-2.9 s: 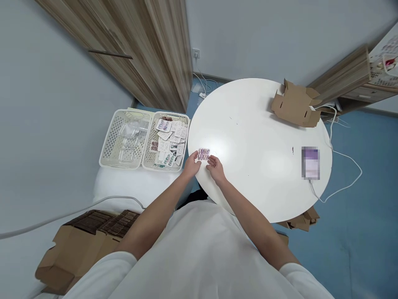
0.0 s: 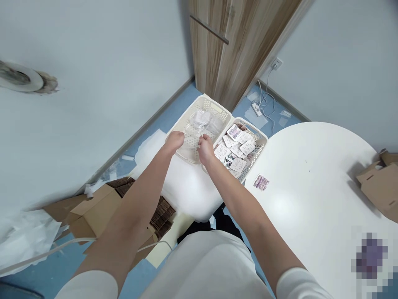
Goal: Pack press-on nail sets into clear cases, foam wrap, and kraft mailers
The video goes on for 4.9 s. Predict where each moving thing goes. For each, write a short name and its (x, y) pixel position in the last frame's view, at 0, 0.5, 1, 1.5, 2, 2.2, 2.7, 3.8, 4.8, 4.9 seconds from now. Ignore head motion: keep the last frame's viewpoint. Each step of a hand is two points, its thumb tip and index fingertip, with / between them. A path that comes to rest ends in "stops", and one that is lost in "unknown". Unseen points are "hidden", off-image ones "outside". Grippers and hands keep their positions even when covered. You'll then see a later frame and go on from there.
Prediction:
clear hinged plastic case: (192, 142) (243, 171) (328, 272) (340, 290) (344, 294) (352, 298) outside (353, 297) (309, 252) (308, 252)
right hand: (198, 143)/(202, 133) (253, 180)/(258, 167) (327, 294)/(333, 276) outside/(339, 292) outside/(346, 296) outside/(360, 297) outside outside/(358, 286) (315, 269)/(313, 253) (313, 269)/(311, 253)

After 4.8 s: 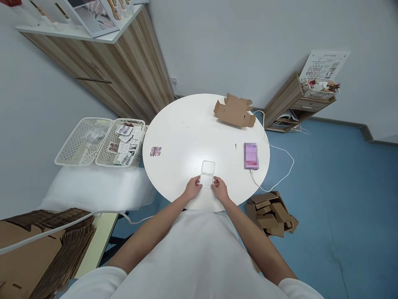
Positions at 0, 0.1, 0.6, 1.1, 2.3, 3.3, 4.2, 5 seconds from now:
purple press-on nail set: (155, 151) (155, 151) (155, 151) (155, 151) (157, 153) (193, 171) (208, 175) (209, 176)
clear hinged plastic case: (207, 178) (207, 178) (209, 174) (208, 170) (208, 170) (208, 170) (208, 170) (209, 174)
left hand: (201, 186)/(201, 177) (201, 186)/(201, 178) (203, 185)/(201, 175) (199, 184)/(196, 175) (150, 158)/(156, 148) (186, 178)/(191, 164) (202, 181)/(206, 168) (202, 178)/(203, 173)
right hand: (213, 186)/(214, 177) (213, 187)/(214, 178) (213, 186)/(214, 177) (214, 184)/(216, 175) (161, 159)/(162, 149) (196, 179)/(198, 165) (211, 183)/(213, 169) (215, 182)/(214, 172)

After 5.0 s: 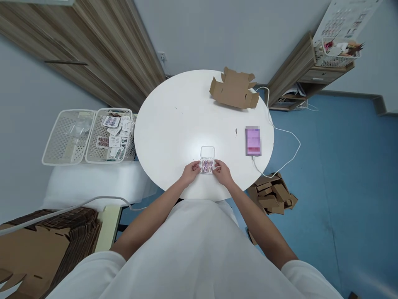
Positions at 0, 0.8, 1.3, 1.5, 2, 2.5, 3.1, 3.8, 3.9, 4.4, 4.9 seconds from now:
purple press-on nail set: (207, 166) (209, 177) (209, 177) (209, 177) (210, 176) (208, 175) (187, 170) (150, 149) (148, 145) (146, 141) (146, 139)
clear hinged plastic case: (207, 164) (210, 173) (209, 176) (209, 175) (210, 175) (208, 174) (187, 169) (150, 148) (148, 144) (146, 140) (146, 139)
left hand: (200, 169)/(201, 163) (203, 178)/(202, 171) (201, 179)/(201, 171) (200, 178)/(201, 171) (201, 177)/(203, 172) (203, 180)/(202, 175) (181, 179)/(180, 168) (147, 156)/(144, 147) (146, 153)/(143, 144) (146, 151)/(140, 140) (147, 154)/(138, 144)
right hand: (214, 172)/(213, 161) (220, 166)/(217, 166) (218, 170)/(215, 166) (219, 172)/(215, 167) (218, 180)/(219, 171) (216, 179)/(218, 169) (194, 174)/(197, 164) (153, 154)/(157, 144) (151, 150)/(155, 141) (150, 148)/(154, 137) (148, 152)/(156, 136)

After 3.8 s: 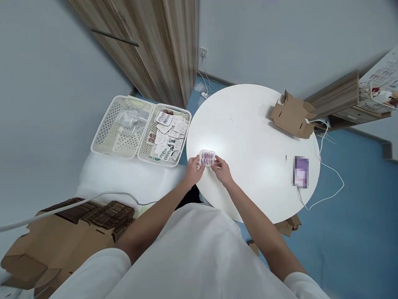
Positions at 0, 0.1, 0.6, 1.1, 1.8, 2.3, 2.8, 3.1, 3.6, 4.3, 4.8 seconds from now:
purple press-on nail set: (208, 159) (205, 154) (200, 148) stops
clear hinged plastic case: (208, 158) (205, 153) (200, 147) stops
white foam wrap sheet: (129, 181) (129, 181) (129, 181) (129, 181) (129, 181) (129, 181) (127, 180) (130, 181) (150, 179) (242, 185) (272, 169)
left hand: (204, 166)/(201, 155) (202, 162)/(198, 151) (201, 159)/(194, 145) (202, 162)/(192, 150) (197, 210)/(194, 201) (158, 212)/(153, 203) (147, 200)/(135, 194) (144, 197)/(134, 196) (161, 195)/(149, 196) (254, 196)/(240, 177) (263, 180)/(254, 159)
right hand: (212, 165)/(214, 155) (209, 161)/(211, 151) (204, 156)/(207, 145) (203, 161)/(212, 146) (201, 203)/(196, 197) (162, 195)/(161, 181) (151, 183)/(154, 174) (163, 185)/(164, 178) (196, 184)/(190, 177) (279, 215)/(278, 204) (289, 215)/(298, 204)

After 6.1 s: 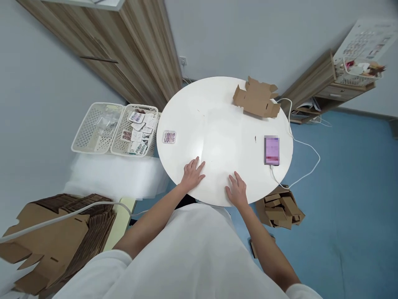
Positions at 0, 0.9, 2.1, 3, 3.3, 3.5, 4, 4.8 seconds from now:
purple press-on nail set: (169, 137) (169, 139) (225, 195) (225, 195) (225, 195) (222, 196) hidden hidden
clear hinged plastic case: (169, 137) (169, 138) (224, 193) (224, 193) (224, 193) (222, 195) (221, 192) hidden
white foam wrap sheet: (221, 154) (221, 154) (221, 154) (219, 164) stops
left hand: (203, 175)/(204, 164) (170, 149)/(168, 140) (211, 191)/(212, 181) (207, 191)/(209, 192) (207, 180)/(209, 178) (207, 181)/(211, 175) (213, 193)/(217, 185) (217, 178)/(214, 176)
right hand: (228, 187)/(229, 176) (180, 152)/(183, 140) (223, 196)/(222, 187) (229, 198)/(227, 196) (232, 185)/(230, 185) (231, 186)/(229, 178) (222, 192)/(221, 186) (224, 176)/(224, 176)

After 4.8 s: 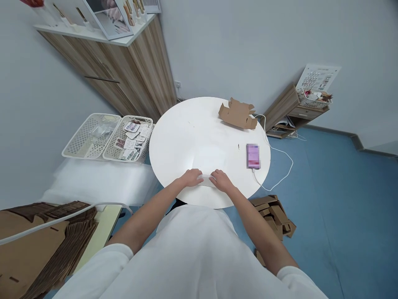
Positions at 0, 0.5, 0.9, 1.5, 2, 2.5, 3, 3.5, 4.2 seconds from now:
white foam wrap sheet: (208, 169) (206, 171) (207, 171) (207, 179) (206, 173) (207, 172) (207, 180) (206, 174) (207, 171)
left hand: (204, 180)/(202, 179) (200, 175)/(198, 175) (198, 176)/(202, 176) (204, 193)/(204, 187) (197, 174)/(197, 172) (196, 171)/(193, 163) (203, 192)/(206, 183) (201, 177)/(201, 176) (206, 187)/(209, 179)
right hand: (211, 178)/(211, 179) (213, 175)/(211, 175) (216, 181)/(210, 180) (211, 193)/(210, 188) (214, 174)/(214, 175) (223, 177)/(220, 171) (211, 193)/(210, 185) (213, 178)/(213, 177) (217, 179)/(227, 171)

